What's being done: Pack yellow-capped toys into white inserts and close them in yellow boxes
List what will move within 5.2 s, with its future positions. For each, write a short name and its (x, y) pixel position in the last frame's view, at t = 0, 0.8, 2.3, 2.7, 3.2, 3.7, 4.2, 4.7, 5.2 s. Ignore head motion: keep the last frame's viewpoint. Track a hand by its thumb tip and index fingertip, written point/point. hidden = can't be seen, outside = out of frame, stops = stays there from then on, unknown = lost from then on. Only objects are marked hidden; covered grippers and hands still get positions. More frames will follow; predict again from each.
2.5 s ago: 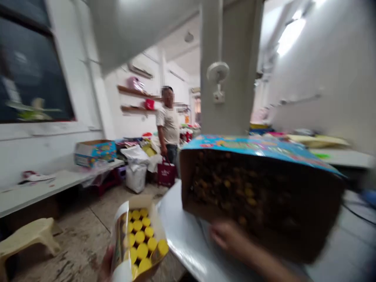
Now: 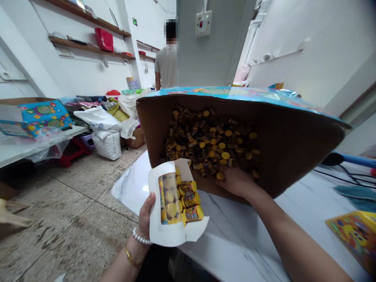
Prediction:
yellow window box with white interior: (176, 202) (181, 203) hidden (183, 198) (179, 202) (181, 201) (182, 200) (178, 206) (172, 204)
yellow-capped toy cup: (193, 213) (197, 217) hidden (198, 220) (195, 218) (198, 219) (200, 221) (195, 224) hidden
yellow-capped toy cup: (191, 201) (195, 204) hidden (199, 208) (197, 207) (199, 209) (202, 211) (198, 210) hidden
yellow-capped toy cup: (221, 176) (194, 189) hidden (197, 197) (195, 195) (196, 197) (198, 199) (194, 197) hidden
yellow-capped toy cup: hidden hidden hidden (195, 173) (190, 175) (191, 177) (192, 179) (186, 174) hidden
yellow-capped toy cup: hidden hidden hidden hidden hidden hidden (206, 163) (213, 159) (182, 221)
right hand: (220, 178)/(220, 173) (193, 187)/(193, 177) (218, 162)/(215, 158) (198, 173)/(197, 166) (220, 167)/(221, 166) (215, 166)/(215, 162) (206, 163)/(212, 161) (214, 162)/(219, 151) (192, 224)/(186, 221)

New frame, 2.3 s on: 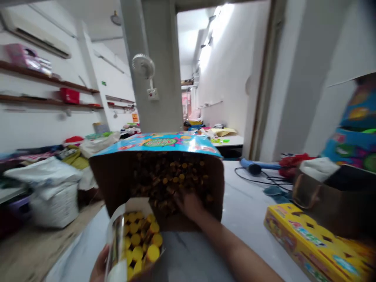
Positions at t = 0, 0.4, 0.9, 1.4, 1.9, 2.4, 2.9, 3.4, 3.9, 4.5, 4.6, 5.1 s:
yellow window box with white interior: hidden (143, 249) (140, 257) (141, 255) (142, 253) (135, 262) (128, 263) (131, 261) (132, 265) (133, 259) (134, 256) (134, 255)
yellow-capped toy cup: hidden (159, 272) (158, 271) (159, 272) (160, 273) (152, 278) hidden hidden hidden hidden hidden hidden
yellow-capped toy cup: hidden (154, 214) (152, 217) (152, 219) (152, 221) (143, 218) hidden hidden hidden hidden hidden hidden
yellow-capped toy cup: hidden hidden hidden hidden (161, 200) (162, 196) (131, 277) (146, 272) (146, 274) (149, 274) (148, 275) (151, 268)
right hand: (177, 196)/(176, 192) (157, 213)/(156, 205) (181, 200)/(183, 198) (175, 200)/(176, 195) (161, 201)/(167, 197) (162, 198)/(167, 187) (142, 276)/(134, 275) (150, 277)/outside (149, 275)/(146, 265) (186, 207)/(186, 206) (185, 208)/(184, 206) (190, 209)/(186, 205)

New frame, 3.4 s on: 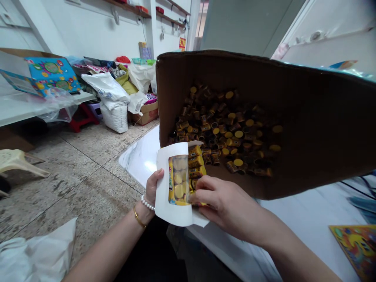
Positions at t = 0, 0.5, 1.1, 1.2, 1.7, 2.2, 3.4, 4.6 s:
yellow window box with white interior: (181, 183) (182, 186) (186, 184) (188, 183) (184, 180) (185, 182) (187, 183) (189, 184)
yellow-capped toy cup: (197, 199) (200, 203) (200, 203) (200, 203) (198, 196) (199, 200) (202, 200) (203, 205)
yellow-capped toy cup: hidden hidden hidden hidden (234, 164) (200, 185) (199, 186) (202, 190)
yellow-capped toy cup: hidden hidden hidden hidden hidden hidden (206, 163) (199, 177)
left hand: (164, 171)/(183, 168) (166, 171)/(184, 170) (169, 171)/(183, 173) (169, 172)/(181, 175) (163, 169)/(179, 165) (166, 169)/(183, 166) (168, 169)/(185, 168) (170, 171)/(187, 171)
right hand: (200, 204)/(195, 207) (205, 206)/(200, 196) (236, 166)/(235, 165) (235, 166)/(232, 163) (240, 170)/(234, 163) (197, 183)/(207, 183) (212, 169)/(207, 155) (210, 161)/(213, 152)

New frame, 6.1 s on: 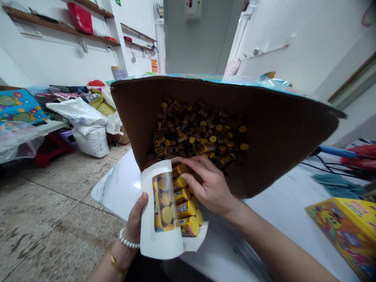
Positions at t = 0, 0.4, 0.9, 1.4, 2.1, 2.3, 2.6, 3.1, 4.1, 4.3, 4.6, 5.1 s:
yellow window box with white interior: (172, 207) (173, 208) (162, 195) (161, 201) (160, 206) (163, 214) (164, 213) (141, 180) (139, 190) (140, 192) (142, 193) (127, 215)
yellow-capped toy cup: (188, 226) (189, 227) (178, 212) (175, 221) (168, 220) (171, 232) (171, 229) hidden hidden hidden hidden hidden
yellow-capped toy cup: (186, 209) (186, 210) (174, 198) (171, 204) hidden hidden hidden hidden hidden hidden hidden hidden
yellow-capped toy cup: (182, 196) (183, 196) (170, 187) hidden hidden hidden hidden hidden hidden hidden hidden hidden
yellow-capped toy cup: (179, 170) (181, 170) (163, 164) (159, 166) (161, 167) (166, 171) (167, 171) hidden hidden hidden hidden hidden
yellow-capped toy cup: hidden hidden (200, 166) (179, 183) (167, 194) (170, 200) (171, 199) hidden hidden hidden hidden hidden
left hand: (151, 193)/(170, 190) (150, 195)/(166, 191) (137, 189)/(156, 184) (132, 194)/(154, 185) (131, 198)/(151, 188) (131, 202)/(157, 192) (131, 200)/(156, 189) (117, 182)/(136, 172) (116, 185)/(134, 177) (119, 185)/(136, 178) (121, 185)/(139, 177) (113, 205)/(133, 201)
right hand: (184, 174)/(178, 164) (192, 169)/(188, 160) (204, 167)/(202, 162) (186, 182)/(181, 169) (200, 164)/(197, 163) (199, 175)/(196, 171) (192, 176)/(185, 168) (186, 181)/(184, 173) (133, 219)/(121, 200) (142, 198)/(137, 193) (143, 205)/(138, 198) (130, 217)/(123, 214)

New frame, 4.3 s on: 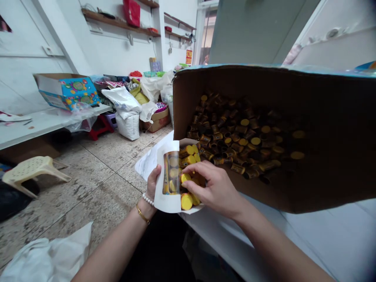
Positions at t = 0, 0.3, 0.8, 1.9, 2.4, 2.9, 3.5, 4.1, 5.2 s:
yellow window box with white interior: (178, 175) (180, 177) (171, 191) (173, 204) (176, 183) (178, 167) (178, 180) (182, 171) (183, 183)
left hand: (162, 164)/(176, 162) (163, 165)/(178, 162) (160, 180)/(178, 180) (148, 182)/(168, 178) unknown
right hand: (187, 180)/(183, 174) (187, 186)/(182, 179) (181, 192)/(174, 188) (200, 164)/(196, 153) unknown

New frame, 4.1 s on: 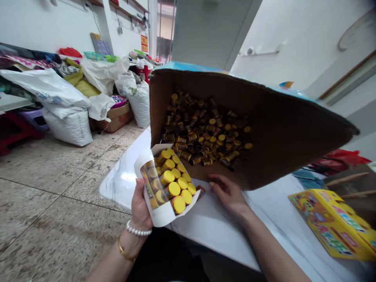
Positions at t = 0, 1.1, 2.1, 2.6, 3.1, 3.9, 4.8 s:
yellow window box with white interior: (167, 184) (172, 198) (168, 186) (215, 217) (211, 225) (211, 218) (215, 208)
left hand: (142, 176)/(162, 168) (140, 179)/(168, 170) (139, 179)/(162, 168) (206, 259)/(214, 277) (151, 232)/(154, 236) (192, 195)/(189, 177) (192, 189)/(183, 162)
right hand: (209, 183)/(206, 176) (207, 164)/(204, 159) (206, 176)/(201, 166) unknown

